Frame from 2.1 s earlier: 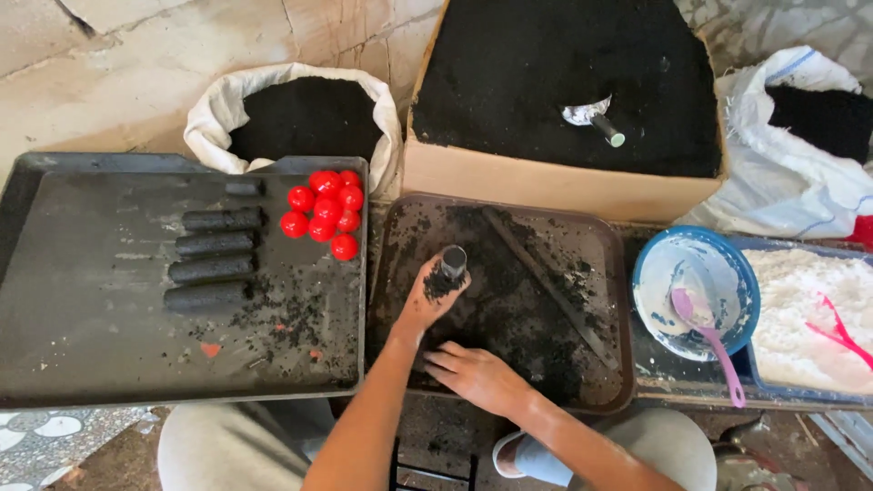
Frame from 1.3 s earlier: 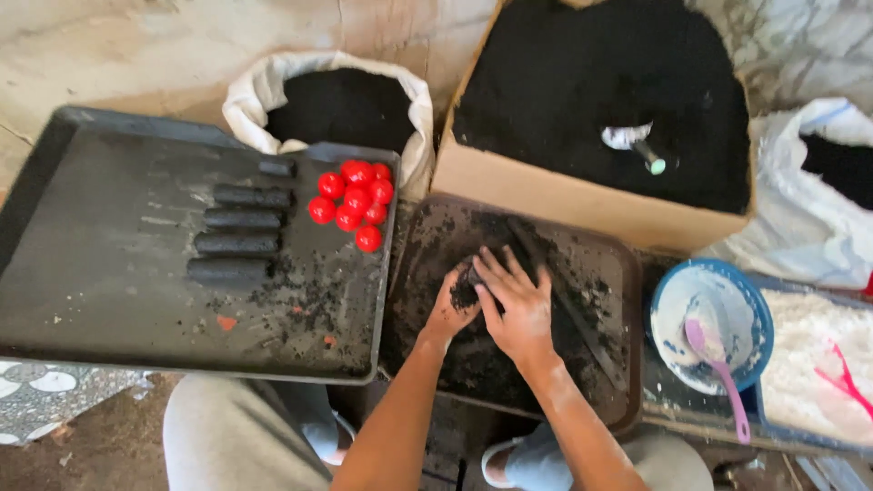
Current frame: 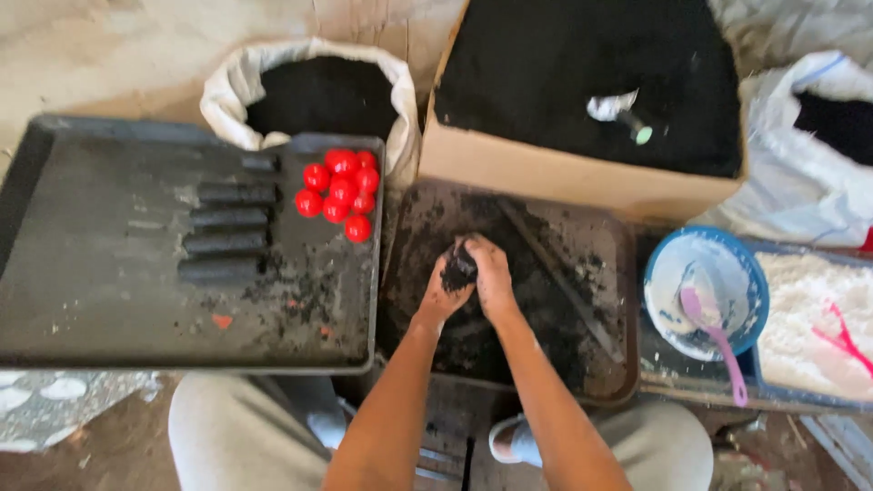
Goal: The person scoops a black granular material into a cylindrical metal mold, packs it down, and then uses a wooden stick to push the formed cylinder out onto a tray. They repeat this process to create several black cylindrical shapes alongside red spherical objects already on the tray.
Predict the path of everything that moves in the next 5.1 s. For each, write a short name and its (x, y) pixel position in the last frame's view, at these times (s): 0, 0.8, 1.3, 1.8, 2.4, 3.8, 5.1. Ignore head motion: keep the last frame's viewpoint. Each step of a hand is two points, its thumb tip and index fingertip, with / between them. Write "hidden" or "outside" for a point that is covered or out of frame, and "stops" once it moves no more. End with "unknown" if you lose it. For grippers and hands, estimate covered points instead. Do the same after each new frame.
left hand: (486, 271)/(483, 269) (483, 264)/(484, 256) (484, 266)/(484, 258) (483, 264)/(483, 257) (484, 269)/(488, 255) (472, 279)/(464, 254) (480, 283)/(468, 255)
right hand: (467, 244)/(460, 252) (457, 242)/(461, 231) (460, 247)/(463, 236) (461, 240)/(457, 231) (461, 260)/(454, 249) (468, 248)/(454, 252) (475, 252)/(470, 239)

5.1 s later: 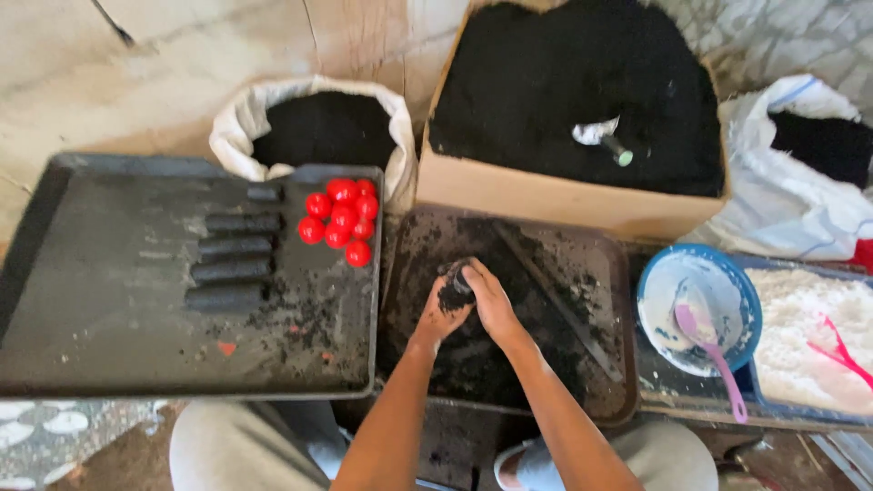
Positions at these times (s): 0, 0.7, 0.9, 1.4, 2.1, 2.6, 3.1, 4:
cylindrical metal mold: (462, 278) (484, 283) (484, 295) (484, 296) (455, 279) (446, 283) (464, 285) (390, 309)
left hand: (476, 303)/(464, 276) (462, 321)/(456, 290) (450, 315)/(449, 287) (455, 287)/(451, 262) (470, 274)/(473, 289) (469, 269)/(463, 289) (470, 274)/(457, 293) (388, 280)/(406, 288)
right hand: (468, 273)/(464, 261) (465, 283)/(470, 277) (458, 291)/(468, 297) (463, 292)/(466, 298) (467, 279)/(478, 257) (456, 317)/(468, 281) (450, 326)/(457, 314) (559, 330)/(576, 331)

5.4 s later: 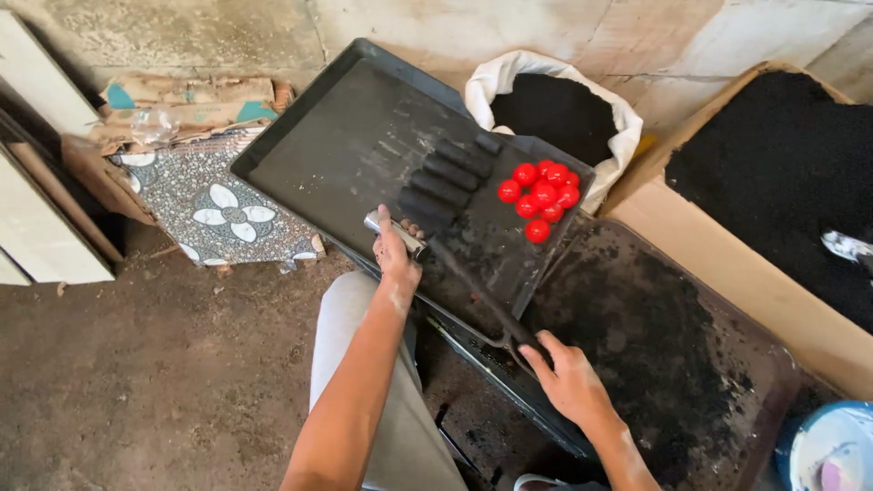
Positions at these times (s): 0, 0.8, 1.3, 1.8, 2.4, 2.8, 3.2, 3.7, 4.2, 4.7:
dark wooden stick: (499, 311) (495, 315) (497, 311) (496, 309) (491, 307) (491, 308) (489, 307) (487, 302) (484, 299) (480, 295)
left hand: (382, 207)/(396, 223) (392, 209)/(407, 222) (405, 207)/(408, 224) (411, 208)/(412, 223) (413, 218)/(411, 228) (414, 220)/(410, 228) (414, 219)/(412, 226) (411, 220)/(410, 225) (412, 218)/(413, 229) (414, 220)/(416, 231)
right hand: (523, 351)/(529, 356) (524, 352)/(534, 341) (527, 349)/(537, 342) (527, 347)/(538, 335) (524, 346)/(540, 341) (520, 350)/(537, 338) (514, 346)/(532, 341) (515, 339)/(532, 333) (514, 340)/(524, 330) (512, 336)/(522, 324)

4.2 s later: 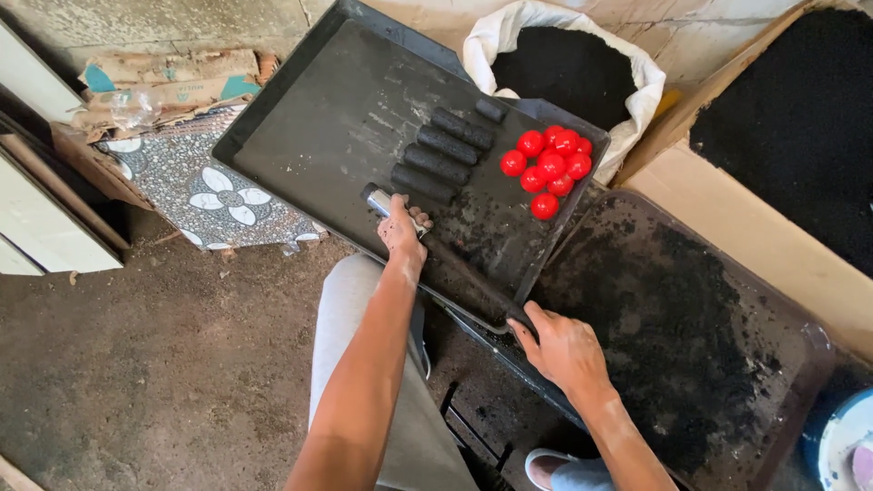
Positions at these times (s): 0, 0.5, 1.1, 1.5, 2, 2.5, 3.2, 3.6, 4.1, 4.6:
cylindrical metal mold: (396, 214) (397, 215) (398, 217) (399, 220) (407, 229) (412, 234) (426, 243) (453, 261) (486, 281) (616, 308)
dark wooden stick: (484, 285) (479, 280) (478, 277) (476, 276) (475, 279) (475, 281) (477, 281) (483, 284) (519, 310) (633, 341)
black molded cylinder: (370, 192) (367, 192) (366, 193) (366, 194) (369, 199) (372, 202) (377, 207) (384, 211) stops
left hand: (406, 198)/(408, 209) (408, 199)/(411, 211) (410, 200)/(412, 211) (411, 205)/(413, 215) (417, 211)/(419, 223) (422, 215)/(425, 228) (443, 225)/(446, 239) (468, 253)/(480, 269) (509, 267)/(519, 284) (642, 311)/(631, 313)
right hand: (516, 329)/(528, 318) (514, 325)/(525, 311) (514, 320)/(524, 307) (514, 319)/(526, 307) (513, 322)/(525, 312) (510, 323)/(521, 310) (511, 323)/(521, 310) (515, 321)/(524, 307) (542, 351)/(556, 338) (649, 387)/(670, 387)

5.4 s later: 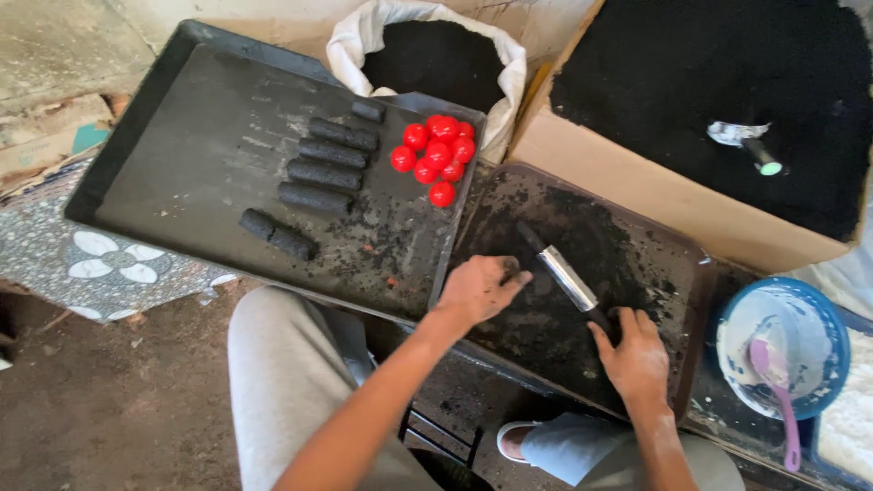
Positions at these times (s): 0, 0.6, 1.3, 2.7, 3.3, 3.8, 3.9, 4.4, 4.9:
black molded cylinder: (278, 235) (278, 235) (266, 230) (299, 223) (306, 218) stops
left hand: (526, 277)/(509, 284) (245, 240)/(237, 214) (244, 231)/(243, 223) (275, 225)/(276, 212) (287, 218)/(283, 210) (293, 222)/(286, 218) (289, 223)/(282, 220) (291, 223)/(288, 212) (294, 227)/(287, 214)
right hand: (589, 327)/(616, 320) (383, 292)/(391, 271) (275, 245)/(284, 224) (313, 238)/(312, 214) (319, 234)/(323, 215) stops

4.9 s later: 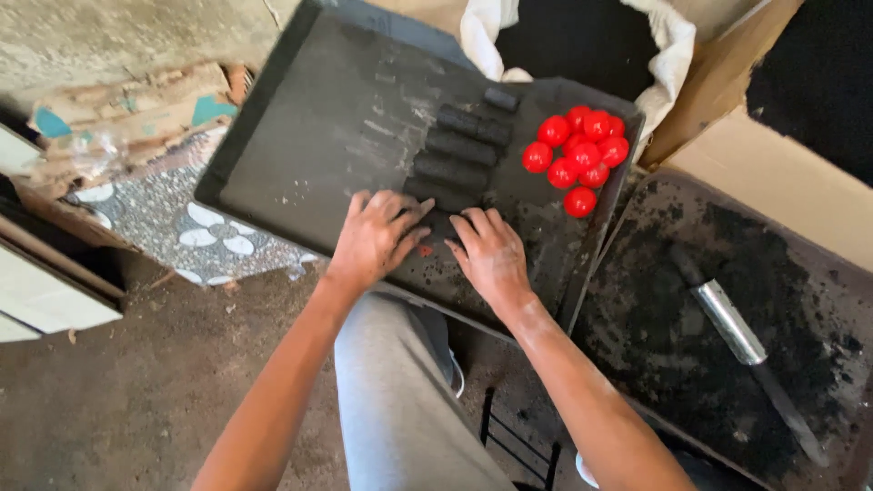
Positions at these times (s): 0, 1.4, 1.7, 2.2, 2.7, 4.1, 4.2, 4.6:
left hand: (428, 234)/(421, 219) (407, 236)/(409, 209) (403, 235)/(405, 209) (403, 235)/(402, 212) stops
right hand: (449, 242)/(455, 221) (491, 252)/(493, 231) (472, 259)/(485, 243) (468, 240)/(478, 233) (466, 236)/(475, 227) (461, 230)/(461, 219) (463, 229)/(466, 215) (474, 231)/(474, 225)

